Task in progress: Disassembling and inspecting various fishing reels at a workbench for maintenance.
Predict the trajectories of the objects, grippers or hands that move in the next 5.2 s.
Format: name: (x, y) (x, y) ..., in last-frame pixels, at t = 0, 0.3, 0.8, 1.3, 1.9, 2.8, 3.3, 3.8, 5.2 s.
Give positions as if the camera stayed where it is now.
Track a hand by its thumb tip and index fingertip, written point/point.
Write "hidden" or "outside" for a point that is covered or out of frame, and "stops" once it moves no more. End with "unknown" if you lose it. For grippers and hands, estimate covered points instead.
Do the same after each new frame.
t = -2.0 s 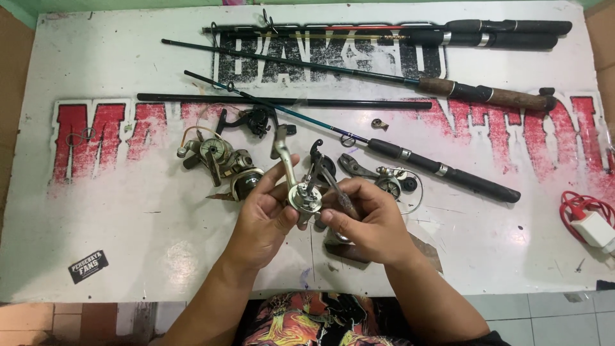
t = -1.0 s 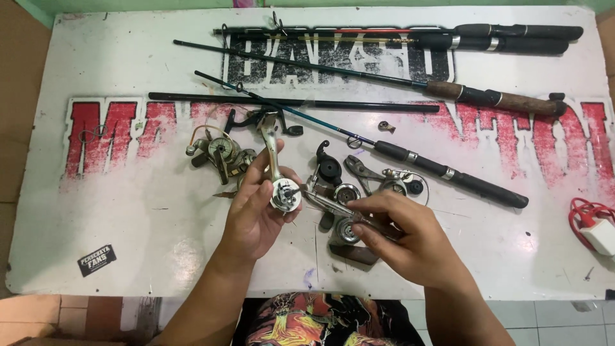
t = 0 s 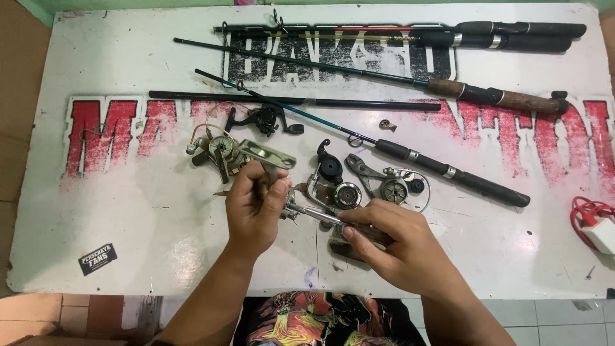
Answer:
metal screwdriver: (344, 225) (341, 225) (337, 222) (353, 201) (349, 221) (346, 222) (345, 223) (350, 216) (342, 218)
left hand: (283, 183)/(284, 179) (285, 185)/(274, 191) (283, 179)/(282, 175) (267, 179)/(279, 149) (291, 206)/(269, 182) (294, 213)/(286, 195) (295, 210)/(280, 189) (288, 207)/(265, 183) (290, 207)/(283, 188)
right hand: (346, 232)/(340, 220) (341, 231)/(338, 220) (333, 227)/(335, 213) (359, 210)/(344, 192) (349, 233)/(344, 214) (347, 225)/(347, 221) (349, 219)/(351, 216) (354, 231)/(350, 209) (339, 225)/(352, 222)

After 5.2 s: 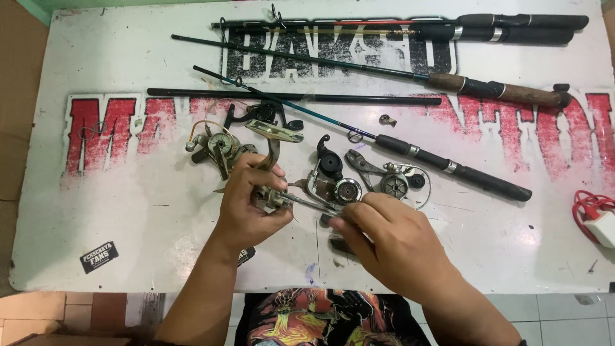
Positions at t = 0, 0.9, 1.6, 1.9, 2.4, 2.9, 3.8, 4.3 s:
silver fishing reel body: (269, 193) (266, 190) (269, 189) (261, 185) (272, 184) (277, 189) (273, 188) (279, 186)
metal screwdriver: (340, 215) (338, 214) (341, 208) (355, 200) (354, 194) (350, 199) (341, 211) (347, 204)
left hand: (288, 205)/(280, 185) (285, 204)/(274, 181) (288, 201)/(279, 181) (277, 201)/(261, 174) (272, 195)/(278, 170) (263, 190)/(285, 171) (280, 207)/(287, 175) (289, 205)/(293, 168)
right hand: (337, 222)/(350, 220) (325, 215)/(346, 224) (354, 198)/(353, 219) (346, 213)/(351, 193) (354, 208)/(346, 183) (353, 210)/(343, 187) (350, 223)/(344, 202) (358, 211)/(349, 194)

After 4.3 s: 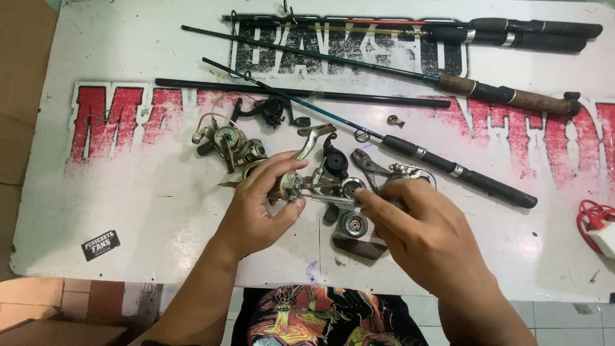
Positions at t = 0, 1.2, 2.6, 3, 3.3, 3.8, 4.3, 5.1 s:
silver fishing reel body: (289, 183) (292, 177) (290, 174) (285, 170) (281, 175) stops
metal screwdriver: (357, 203) (359, 188) (358, 189) (357, 187) (363, 197) (358, 200) (354, 206) (346, 200)
left hand: (299, 202)/(304, 165) (299, 193)/(304, 156) (297, 192)/(301, 153) (298, 187)/(299, 154) (300, 191)/(298, 166) (274, 193)/(284, 162) (261, 174)/(286, 150) (268, 183)/(289, 148)
right hand: (368, 211)/(361, 192) (355, 194)/(359, 183) (356, 192)/(361, 187) (358, 197)/(362, 184) (366, 208)/(363, 191) (364, 213)/(360, 195) (357, 216)/(350, 199) (350, 205)/(341, 197)

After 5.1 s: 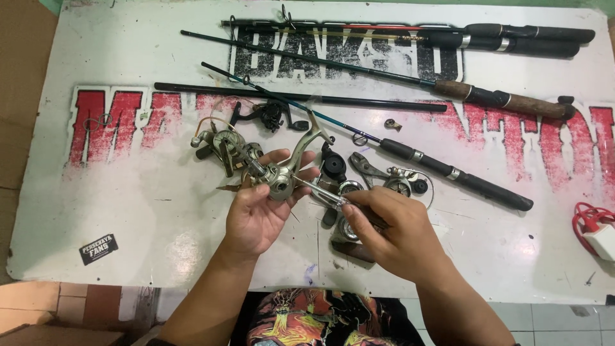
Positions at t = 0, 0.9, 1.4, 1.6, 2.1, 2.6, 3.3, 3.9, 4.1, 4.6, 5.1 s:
left hand: (267, 186)/(288, 151) (269, 186)/(287, 150) (274, 194)/(288, 168) (278, 197)/(289, 172) (279, 200)/(290, 175) (282, 198)/(294, 175) (284, 190)/(289, 178) (289, 196)/(292, 176) (289, 193)/(292, 182) stops
right hand: (349, 208)/(340, 199) (343, 206)/(340, 194) (348, 206)/(339, 199) (348, 207)/(338, 203) (350, 206)/(338, 204) (350, 207)/(336, 213) (337, 206)/(325, 209) (335, 220)/(335, 200) (338, 208)/(336, 202) (338, 207)/(334, 205) (333, 220)/(341, 203)

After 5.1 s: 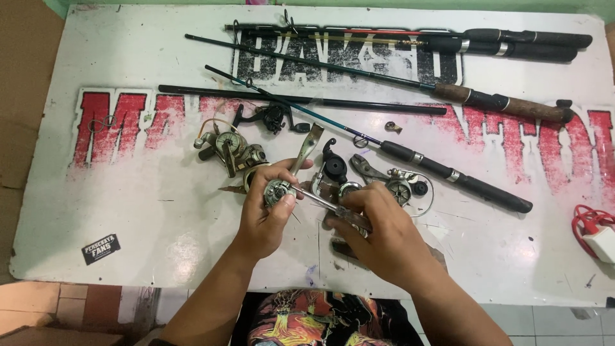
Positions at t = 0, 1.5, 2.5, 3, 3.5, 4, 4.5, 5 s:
silver fishing reel body: (281, 189) (277, 177) (282, 180) (287, 180) (290, 180) (289, 176) (281, 181) (284, 181)
left hand: (291, 195)/(293, 184) (271, 183)/(288, 166) (279, 188)/(292, 169) (282, 181)/(297, 164) (285, 180)/(297, 165) (288, 180)/(298, 160) (261, 175)/(282, 163) (269, 176)/(289, 166)
right hand: (334, 221)/(342, 203) (329, 220)/(327, 209) (324, 215)/(330, 209) (322, 218)/(332, 207) (331, 212)/(336, 201) (340, 199)/(338, 201) (351, 220)/(345, 206) (345, 214)/(337, 201)

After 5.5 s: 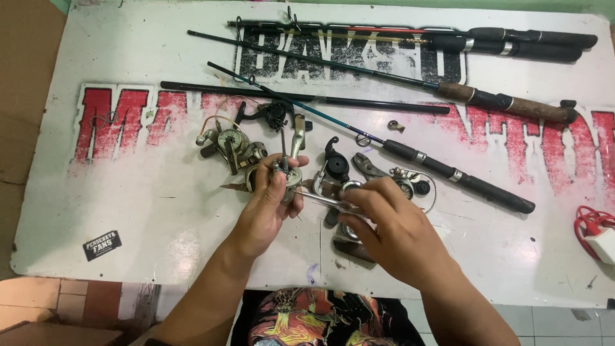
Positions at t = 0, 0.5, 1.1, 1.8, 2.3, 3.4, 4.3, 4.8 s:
silver fishing reel body: (288, 178) (290, 179) (292, 180) (280, 172) (271, 165) (286, 187) (277, 172) (272, 168)
metal screwdriver: (344, 205) (347, 204) (350, 201) (348, 205) (348, 212) (346, 208) (344, 214) (333, 218)
left hand: (278, 176)/(293, 167) (282, 178)/(295, 168) (285, 181)/(298, 171) (266, 171)/(281, 138) (263, 181)/(269, 143) (301, 199)/(300, 172) (267, 180)/(279, 159) (254, 153)/(283, 160)
right hand: (343, 218)/(346, 194) (347, 210)/(356, 204) (348, 206)/(352, 198) (350, 217)/(346, 196) (351, 222)/(347, 204) (344, 214)/(346, 210) (342, 223)/(341, 210) (331, 228)/(326, 213)

